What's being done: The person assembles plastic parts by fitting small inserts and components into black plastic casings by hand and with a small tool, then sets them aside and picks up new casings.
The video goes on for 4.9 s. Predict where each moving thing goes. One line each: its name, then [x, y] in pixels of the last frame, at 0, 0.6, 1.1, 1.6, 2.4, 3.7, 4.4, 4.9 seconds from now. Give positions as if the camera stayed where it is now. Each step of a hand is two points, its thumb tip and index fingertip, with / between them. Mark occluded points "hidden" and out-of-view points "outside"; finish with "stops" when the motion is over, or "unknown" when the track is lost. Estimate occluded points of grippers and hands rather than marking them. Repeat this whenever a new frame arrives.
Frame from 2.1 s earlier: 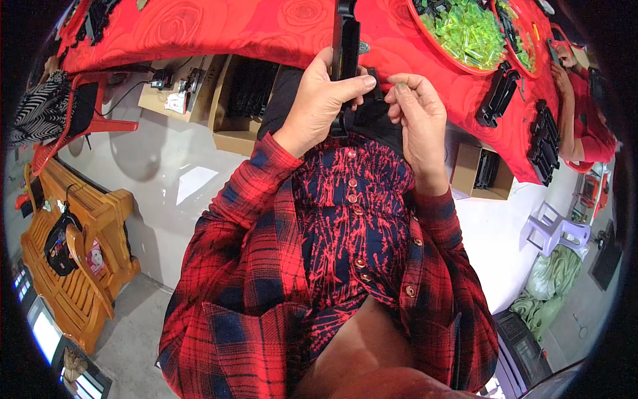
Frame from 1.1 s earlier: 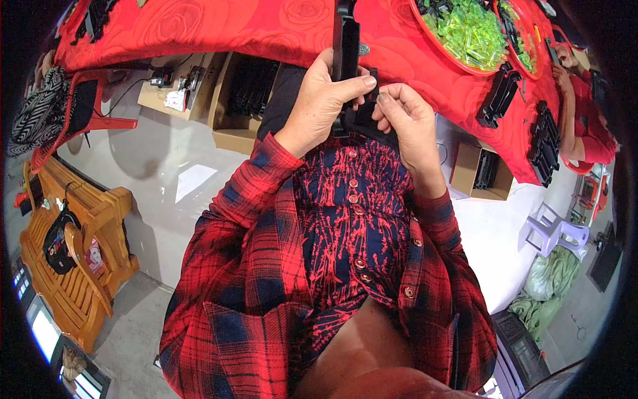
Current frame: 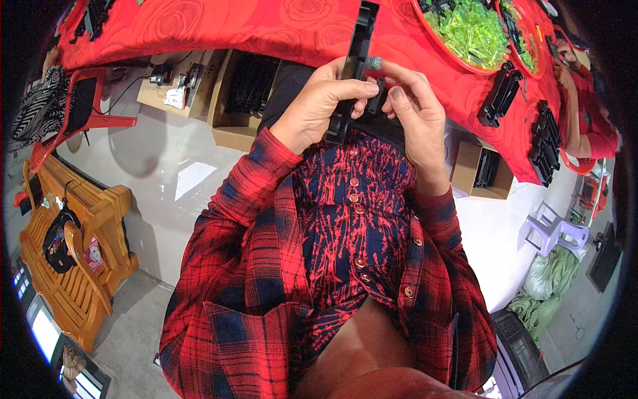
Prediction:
long black plastic casing: [354, 68] [353, 71] [346, 64] [354, 68] [358, 78] [371, 95] [372, 102] [374, 108]
small black plastic insert: [377, 97] [388, 86] [396, 91] [380, 100] [419, 95] [377, 91] [375, 99] [376, 105]
left hand: [375, 85]/[373, 73] [372, 85]/[379, 74] [373, 77]/[367, 63] [378, 91]/[371, 73] [347, 53]/[378, 73] [360, 75]/[388, 89] [362, 80]/[388, 95] [369, 82]/[393, 100]
right hand: [397, 86]/[388, 73] [406, 83]/[399, 87] [408, 83]/[403, 93] [384, 98]/[374, 93] [433, 81]/[416, 77] [384, 80]/[387, 80] [385, 85]/[388, 86] [393, 83]/[397, 85]

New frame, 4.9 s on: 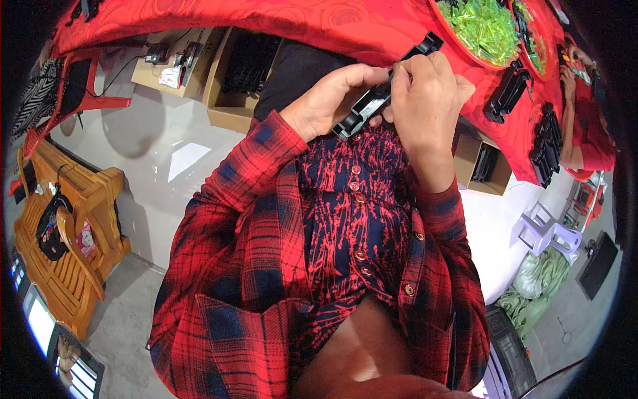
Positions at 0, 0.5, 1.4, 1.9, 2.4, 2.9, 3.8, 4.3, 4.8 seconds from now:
long black plastic casing: [381, 92] [387, 101] [386, 108] [387, 101] [383, 93] [380, 88] stops
small black plastic insert: [384, 89] [390, 98] [387, 107] hidden hidden hidden hidden hidden hidden
left hand: [378, 65]/[401, 85] [388, 110]/[398, 100] [376, 123]/[392, 117] [384, 108]/[377, 112] [377, 102]/[375, 107] [371, 100]/[378, 88] [376, 95]/[368, 94] [380, 97]/[375, 94] [373, 94]/[363, 94]
right hand: [403, 67]/[407, 70] [406, 83]/[407, 88] [402, 87]/[410, 89] [400, 89]/[406, 92] [424, 75]/[439, 61] [384, 92]/[401, 63] [375, 102]/[401, 66] stops

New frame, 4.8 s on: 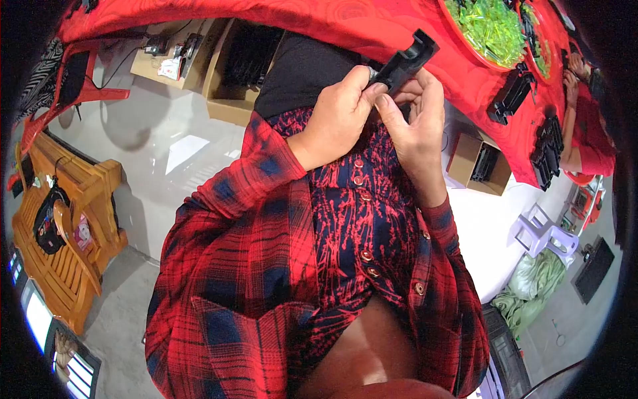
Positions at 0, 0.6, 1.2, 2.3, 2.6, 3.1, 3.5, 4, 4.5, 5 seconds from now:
long black plastic casing: [386, 80] [396, 90] [397, 91] [396, 97] [398, 92] [403, 95] [394, 85] [379, 103] [382, 47] [365, 23]
left hand: [379, 90]/[368, 89] [390, 97]/[384, 101] [393, 96]/[384, 100] [380, 99]/[402, 100] [399, 95]/[399, 103] [402, 101]/[392, 101] [395, 87]/[386, 94] [362, 102]/[356, 102] [328, 46]/[303, 29] [368, 37]/[371, 38]
right hand: [378, 99]/[405, 66] [388, 102]/[412, 76] [391, 102]/[416, 77] [408, 93]/[417, 73] [404, 96]/[424, 73] [391, 110]/[421, 86] [414, 99]/[420, 94] [411, 110]/[410, 103] [445, 91]/[437, 81] [384, 104]/[386, 76]

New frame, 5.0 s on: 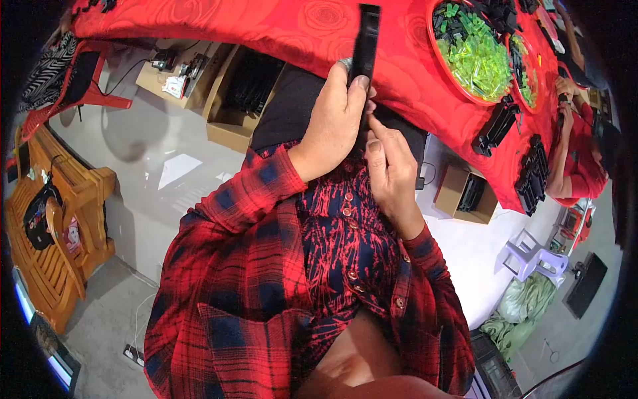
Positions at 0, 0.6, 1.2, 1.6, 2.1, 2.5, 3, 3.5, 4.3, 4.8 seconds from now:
long black plastic casing: [362, 66] [397, 108] [398, 118] [401, 110] [387, 114] [396, 97] [401, 82] [396, 53] [387, 34] [386, 42]
left hand: [363, 79]/[366, 79] [388, 118]/[377, 113] [394, 123]/[381, 124] [398, 109]/[398, 113] [367, 55]/[404, 101] [386, 89]/[399, 97] [389, 94]/[379, 97] [362, 1]/[380, 31] [378, 29]/[391, 26] [383, 40]/[390, 47]
right hand: [374, 142]/[377, 116] [443, 80]/[429, 65] [430, 107]/[431, 84] [439, 91]/[431, 76] [444, 62]/[419, 60] [448, 49]/[422, 45] [457, 42]/[442, 35] [463, 62]/[454, 61] [422, 79]/[431, 76] [395, 94]/[396, 89]

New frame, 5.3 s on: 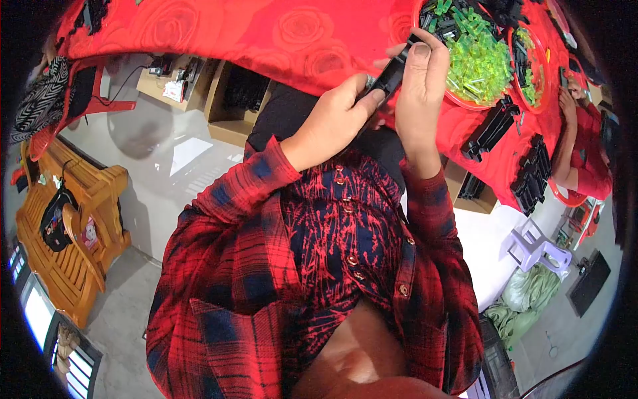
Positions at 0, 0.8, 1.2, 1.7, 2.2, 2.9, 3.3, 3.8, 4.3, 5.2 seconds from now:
long black plastic casing: [384, 86] [393, 107] [384, 110] [378, 118] [374, 121] [357, 46] [354, 49] [357, 52] [355, 52] [350, 57]
small yellow-handled screwdriver: hidden [548, 55] [548, 55] [548, 55] [548, 55] [548, 55] [548, 55] [548, 55] [554, 56] [397, 50]
left hand: [378, 93]/[375, 100] [375, 118]/[372, 125] [376, 118]/[380, 117] [366, 132]/[385, 118] [360, 138]/[383, 119] [350, 57]/[341, 54] [347, 57]/[334, 50] [351, 61]/[339, 52] [351, 60]/[339, 52] [342, 63]/[332, 54]
right hand: [419, 45]/[413, 33] [368, 91]/[413, 77] [357, 95]/[398, 75] [397, 65]/[407, 63] [392, 65]/[399, 63] [372, 72]/[371, 59] [376, 81]/[370, 70] [555, 55]/[553, 58] [553, 54]/[554, 60] [407, 52]/[412, 49]

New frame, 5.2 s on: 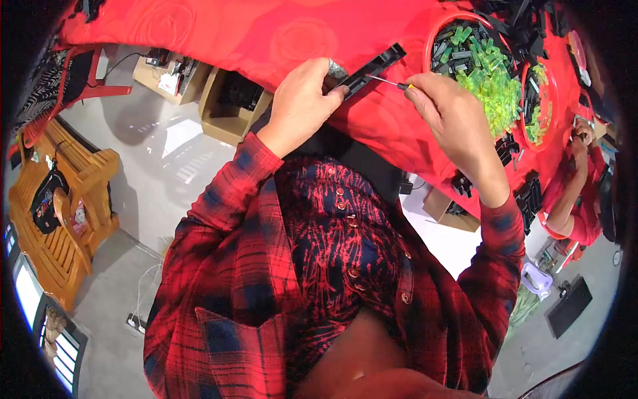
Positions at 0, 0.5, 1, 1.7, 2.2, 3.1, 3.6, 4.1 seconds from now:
small yellow-handled screwdriver: [403, 86] [391, 80] [393, 75] [388, 72] stops
right hand: [413, 94]/[419, 89] [394, 78]/[408, 83] [393, 71]/[413, 76] [390, 70]/[407, 70] [387, 68]/[406, 66] [387, 71]/[405, 71] stops

